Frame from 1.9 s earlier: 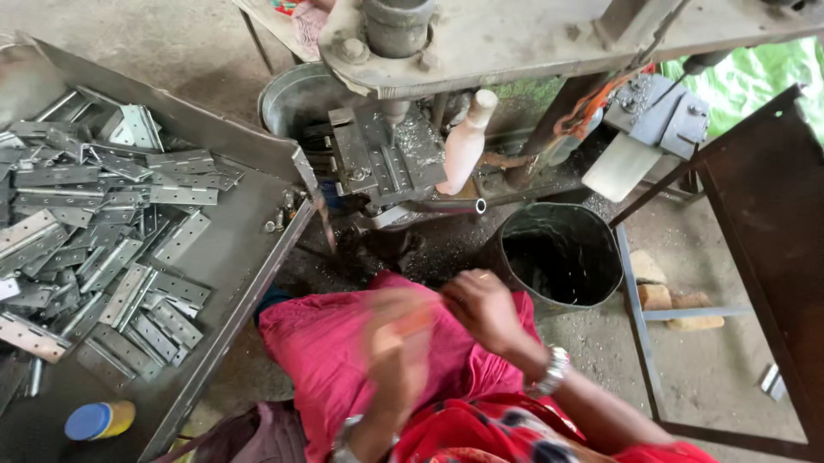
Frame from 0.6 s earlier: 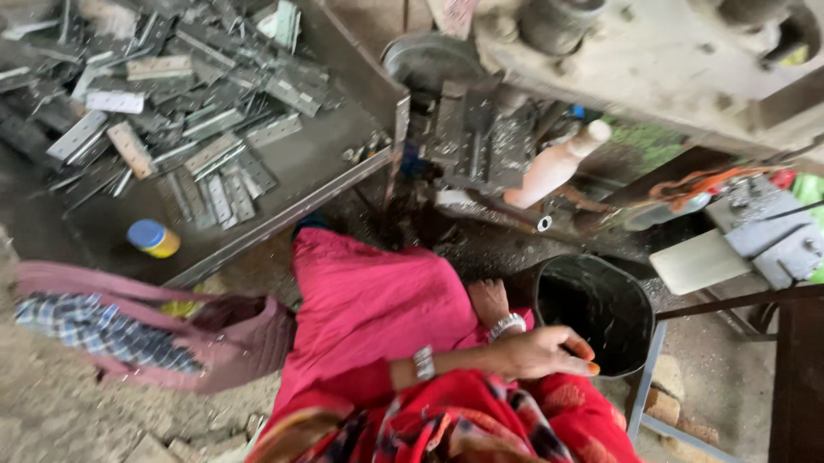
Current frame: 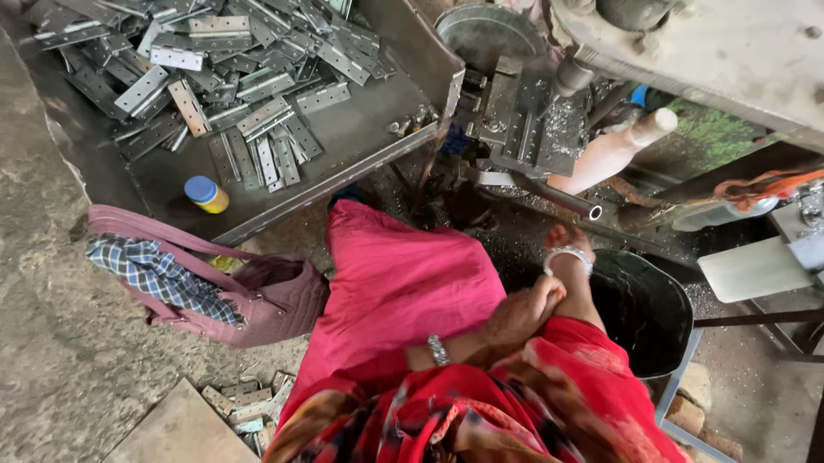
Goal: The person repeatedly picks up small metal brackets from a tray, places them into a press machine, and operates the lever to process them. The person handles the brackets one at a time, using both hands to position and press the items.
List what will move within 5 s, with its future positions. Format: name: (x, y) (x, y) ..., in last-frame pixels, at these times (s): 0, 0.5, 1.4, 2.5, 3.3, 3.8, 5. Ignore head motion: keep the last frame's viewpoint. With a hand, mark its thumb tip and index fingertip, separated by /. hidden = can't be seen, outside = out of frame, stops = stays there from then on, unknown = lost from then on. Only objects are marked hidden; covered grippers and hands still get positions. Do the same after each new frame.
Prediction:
left hand: (556, 302)/(555, 293) (579, 319)/(571, 287) (448, 292)/(436, 259) (423, 309)/(416, 278) (364, 223)/(356, 232) (425, 105)/(419, 90) (440, 232)/(414, 177)
right hand: (551, 233)/(549, 233) (506, 231)/(503, 232) (519, 327)/(513, 315) (584, 246)/(583, 233) (581, 175)/(570, 156) (584, 183)/(574, 169) (445, 222)/(437, 211)

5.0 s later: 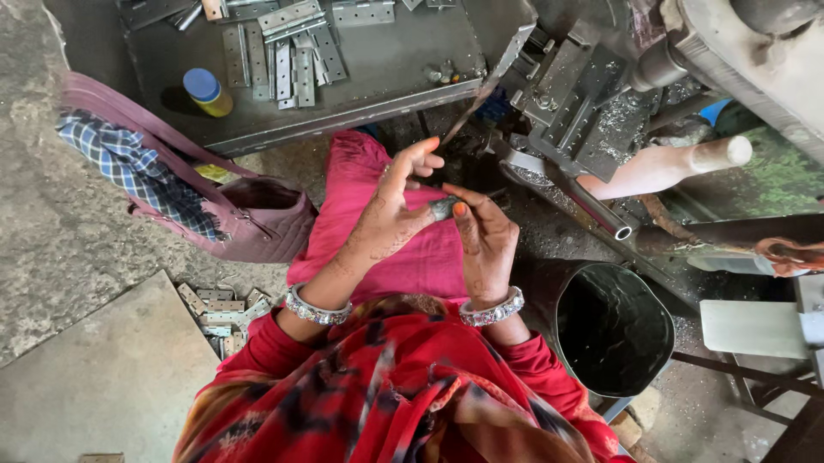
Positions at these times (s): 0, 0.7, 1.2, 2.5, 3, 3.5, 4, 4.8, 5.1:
wide gray finger guard: (443, 207) hidden hidden (372, 143) (368, 140) (414, 161) (381, 166) (393, 204) (419, 247)
dark gray finger guard: hidden hidden hidden hidden (460, 42) (434, 113) (435, 119) (444, 145) (448, 177)
left hand: (444, 213)/(436, 142) (429, 244)/(450, 191) (429, 253)/(445, 196) (375, 141)/(350, 88) (376, 132)/(349, 84) (432, 161)/(405, 70) (392, 147)/(386, 81) (417, 199)/(393, 112) (429, 250)/(436, 189)
right hand: (453, 204)/(449, 188) (427, 257)/(430, 250) (402, 242)/(413, 232) (472, 57)/(476, 43) (456, 64)/(458, 32) (440, 126)/(443, 88) (439, 136)/(468, 91) (418, 161)/(440, 143) (433, 197)/(426, 179)

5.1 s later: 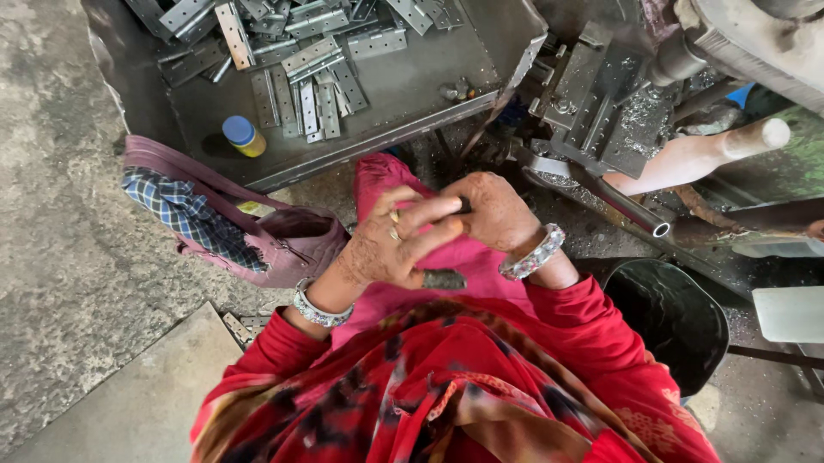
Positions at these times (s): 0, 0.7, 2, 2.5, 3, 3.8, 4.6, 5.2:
wide gray finger guard: (443, 279) (451, 298) (398, 219) (367, 225) (392, 198) hidden (410, 266) (418, 242)
dark gray finger guard: (462, 205) hidden hidden (386, 221) (385, 207) (383, 179) hidden hidden
gray finger guard: hidden (444, 96) (444, 96) (456, 94) (408, 153) (424, 219) (384, 242) (377, 190)
gray finger guard: hidden hidden hidden hidden (431, 95) (431, 95) (454, 111) (435, 185)
left hand: (452, 279)/(453, 222) (460, 305)/(477, 223) (407, 210)/(389, 169) (372, 226)/(372, 205) (394, 197)/(383, 168) (404, 247)/(424, 224) (416, 261)/(391, 225) (432, 239)/(385, 176)
right hand: (449, 223)/(440, 206) (455, 223)/(457, 226) (442, 168)/(439, 155) (475, 94)/(465, 82) (425, 148)/(419, 140) (417, 222)/(424, 207) (447, 112)/(445, 87) (445, 182)/(448, 155)

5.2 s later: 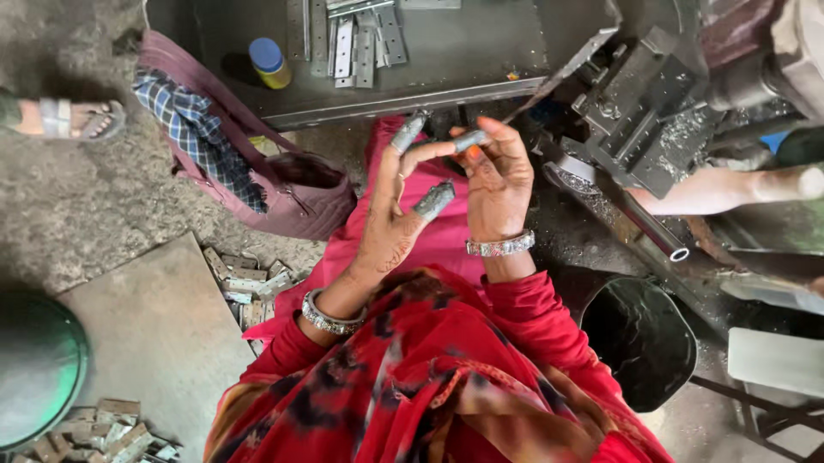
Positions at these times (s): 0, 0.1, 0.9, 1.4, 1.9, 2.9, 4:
wide gray finger guard: (434, 201) (437, 205) (442, 245) (367, 159) (459, 258) (461, 263) hidden
gray finger guard: (408, 132) (411, 134) (430, 157) (411, 138) (461, 183) (460, 190) hidden
gray finger guard: (470, 140) (464, 143) (457, 194) hidden hidden (474, 196) hidden
left hand: (449, 201)/(417, 124) (452, 208)/(420, 126) (456, 244)/(429, 153) (366, 149)/(423, 126) (471, 249)/(462, 172) (471, 263)/(455, 187) (374, 73)/(365, 59)
right hand: (474, 147)/(485, 120) (467, 154)/(476, 127) (455, 188)/(463, 189) (467, 202)/(484, 166) (470, 212)/(479, 215) (460, 226)/(468, 226) (555, 237)/(573, 225)

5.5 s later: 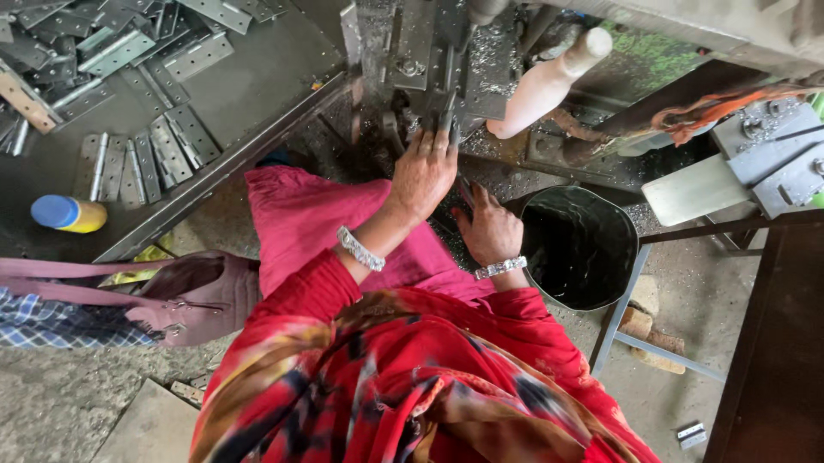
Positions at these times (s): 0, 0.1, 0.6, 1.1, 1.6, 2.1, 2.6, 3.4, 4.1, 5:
metal press lever: (466, 195) (465, 193) (465, 182) (460, 191) (456, 208) (455, 217) (454, 206) (465, 201) (466, 182) (463, 193)
perforated metal hinge bracket: (442, 87) (442, 90) (446, 57) (438, 53) (437, 53) (436, 57) (436, 50) (448, 15) (449, 32) (443, 57)
left hand: (447, 141)/(454, 114) (441, 151)/(448, 128) (443, 101)/(450, 81) (448, 122)/(450, 99) (436, 110)/(428, 104) (433, 97)/(428, 85) (434, 89)/(430, 65) (446, 66)/(443, 42) (456, 85)/(458, 69) (436, 96)/(433, 75)
right hand: (454, 210)/(475, 183) (454, 213)/(475, 184) (454, 208)/(477, 184) (449, 212)/(470, 182) (452, 219)/(470, 221) (452, 222)/(469, 224) (450, 219)/(468, 219) (457, 218)/(476, 210) (465, 192)/(477, 181) (451, 202)/(468, 186)

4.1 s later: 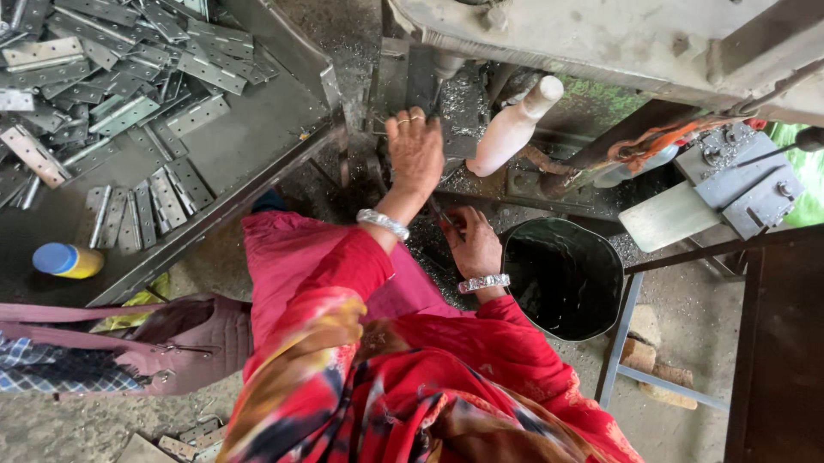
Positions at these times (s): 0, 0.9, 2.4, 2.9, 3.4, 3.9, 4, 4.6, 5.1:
metal press lever: (440, 213) (441, 225) (434, 229) (438, 223) (436, 217) (434, 230) (433, 243) (428, 222) (441, 207)
perforated metal hinge bracket: (421, 84) (419, 105) (410, 100) (419, 92) (419, 91) (412, 80) (411, 83) hidden hidden
left hand: (431, 128)/(431, 114) (414, 139)/(410, 120) (400, 139)/(398, 127) (409, 129)/(408, 119) (414, 127)/(411, 122) (407, 120)/(401, 111) (410, 115)/(402, 107) (185, 193)/(122, 192) (189, 195)/(123, 196)
right hand: (443, 223)/(454, 213) (432, 233)/(447, 218) (432, 243)/(447, 241) (435, 244)/(452, 242) (429, 242)/(448, 241) (429, 248)/(447, 245) (429, 248)/(444, 248) (430, 223)/(437, 218) (448, 207)/(467, 213)

